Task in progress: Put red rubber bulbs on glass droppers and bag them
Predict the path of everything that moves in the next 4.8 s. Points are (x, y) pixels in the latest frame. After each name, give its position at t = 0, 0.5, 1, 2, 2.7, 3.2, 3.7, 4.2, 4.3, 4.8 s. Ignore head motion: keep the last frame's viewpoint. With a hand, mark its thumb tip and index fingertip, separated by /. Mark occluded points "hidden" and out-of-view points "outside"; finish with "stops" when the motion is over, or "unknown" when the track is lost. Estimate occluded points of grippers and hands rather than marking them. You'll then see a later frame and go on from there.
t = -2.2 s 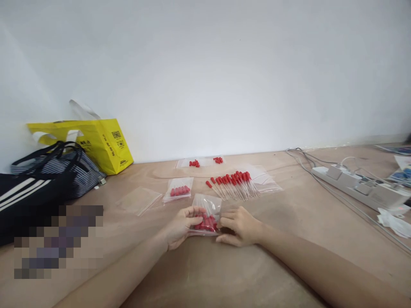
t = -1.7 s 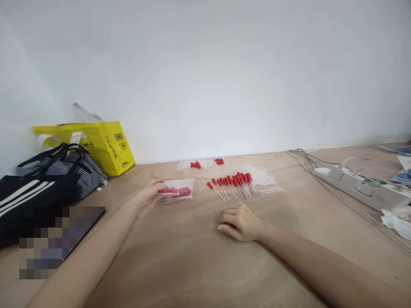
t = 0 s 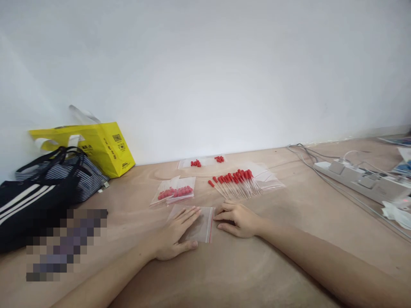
clear zip bag: (194, 223) (195, 217) (197, 214) (200, 214) (201, 214) (207, 214) (213, 210) (211, 210) stops
red-bulb glass dropper: hidden hidden hidden hidden (232, 200) (215, 208) (217, 212) (207, 213) stops
left hand: (196, 245)/(201, 212) (209, 227)/(207, 206) (209, 240)/(208, 205) (209, 229)/(204, 201) (210, 229)/(205, 200) (217, 228)/(210, 199) (206, 222)/(208, 204) (202, 224)/(205, 211) (202, 225)/(204, 212) (198, 228)/(202, 210)
right hand: (220, 229)/(213, 222) (224, 249)/(210, 226) (222, 228)/(213, 219) unknown

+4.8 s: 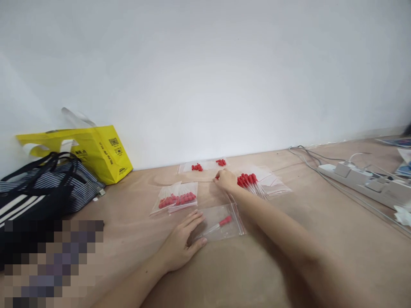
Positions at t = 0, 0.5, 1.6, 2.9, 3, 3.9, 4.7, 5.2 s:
red-bulb glass dropper: (223, 188) (253, 205) (218, 229) (218, 229) (218, 229) (218, 229) hidden hidden
red-bulb glass dropper: hidden hidden hidden (240, 205) (247, 197) (225, 217) (214, 221) hidden
right hand: (216, 179)/(217, 178) (260, 186)/(262, 191) (231, 207)/(234, 208) (253, 186)/(256, 189) (258, 184)/(261, 187) (235, 210)/(235, 207) (226, 215)/(228, 208) (230, 198)/(226, 193)

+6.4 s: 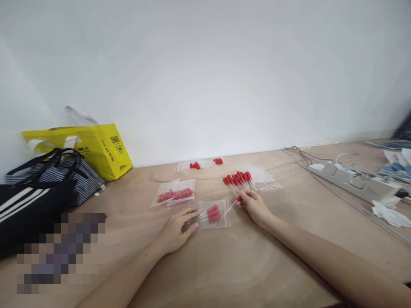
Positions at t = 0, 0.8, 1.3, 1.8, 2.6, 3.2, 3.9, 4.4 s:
red-bulb glass dropper: (231, 206) (213, 219) (205, 216) hidden hidden hidden hidden hidden
red-bulb glass dropper: hidden hidden hidden hidden (232, 185) (239, 196) (218, 212) (207, 223)
right hand: (239, 191)/(243, 195) (224, 219)/(222, 219) (218, 214)/(221, 216) (230, 196)/(229, 198) (229, 179)/(231, 182) (238, 190)/(245, 181) (224, 209)/(230, 207) (219, 224)/(223, 225)

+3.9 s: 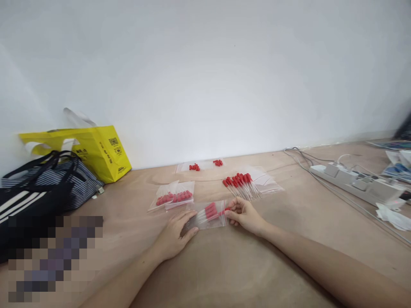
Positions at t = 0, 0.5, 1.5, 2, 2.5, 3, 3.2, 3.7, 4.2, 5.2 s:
clear zip bag: (207, 216) (207, 219) (215, 210) (214, 203) (213, 203) (211, 202) (211, 203) (210, 203) (212, 195) (209, 193)
red-bulb glass dropper: (218, 215) (207, 226) hidden hidden hidden hidden hidden hidden hidden hidden
left hand: (196, 228)/(198, 214) (196, 228)/(198, 215) (204, 230)/(208, 220) (202, 217)/(205, 219) (202, 215)/(203, 219) (212, 214)/(215, 215) (215, 215)/(216, 215) (201, 214)/(201, 216) (205, 208)/(206, 212) (197, 219)/(201, 220)
right hand: (224, 212)/(230, 210) (219, 228)/(222, 228) (229, 229)/(226, 223) (228, 212)/(227, 216) (227, 211)/(228, 214) (222, 213)/(225, 217) (220, 213)/(222, 216) (223, 213)/(225, 217) (232, 195)/(235, 196) (265, 159)/(267, 161)

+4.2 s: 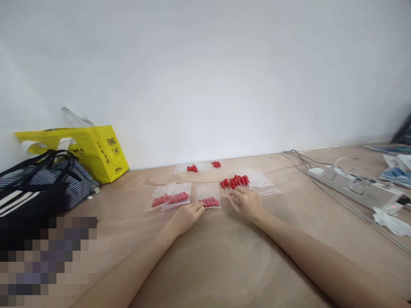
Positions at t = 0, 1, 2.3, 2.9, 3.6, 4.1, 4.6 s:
clear zip bag: hidden hidden (213, 235) (212, 234) (201, 236) (200, 234) (206, 230)
spare clear zip bag: hidden hidden (185, 230) (181, 221) (177, 198) stops
red-bulb glass dropper: hidden hidden (269, 190) (239, 206) (236, 211) (226, 210) (217, 222)
left hand: (201, 210)/(202, 214) (192, 222)/(197, 223) (206, 244)/(210, 222) (188, 215)/(195, 209) (203, 244)/(211, 221) (205, 245)/(204, 218) (208, 241)/(210, 224)
right hand: (229, 197)/(231, 198) (262, 162)/(264, 163) (267, 179)/(268, 175) (239, 195)/(238, 191) (240, 195)/(241, 192) (231, 202)/(235, 198) (225, 220)/(225, 220)

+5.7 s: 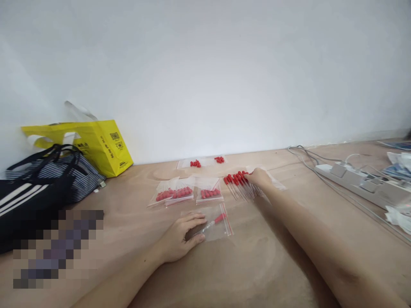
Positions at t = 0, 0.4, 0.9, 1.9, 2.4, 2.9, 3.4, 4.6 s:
red-bulb glass dropper: (253, 186) (253, 172) (236, 204) (209, 226) (210, 226) (210, 226) hidden hidden
red-bulb glass dropper: hidden hidden hidden hidden (234, 183) (243, 198) (222, 216) (205, 220)
right hand: (245, 175)/(250, 178) (252, 163)/(252, 166) (243, 189)/(245, 188) (224, 218)/(220, 216) (229, 176)/(229, 176) (249, 178)/(251, 181) (233, 203)/(237, 205) (225, 183)/(226, 182)

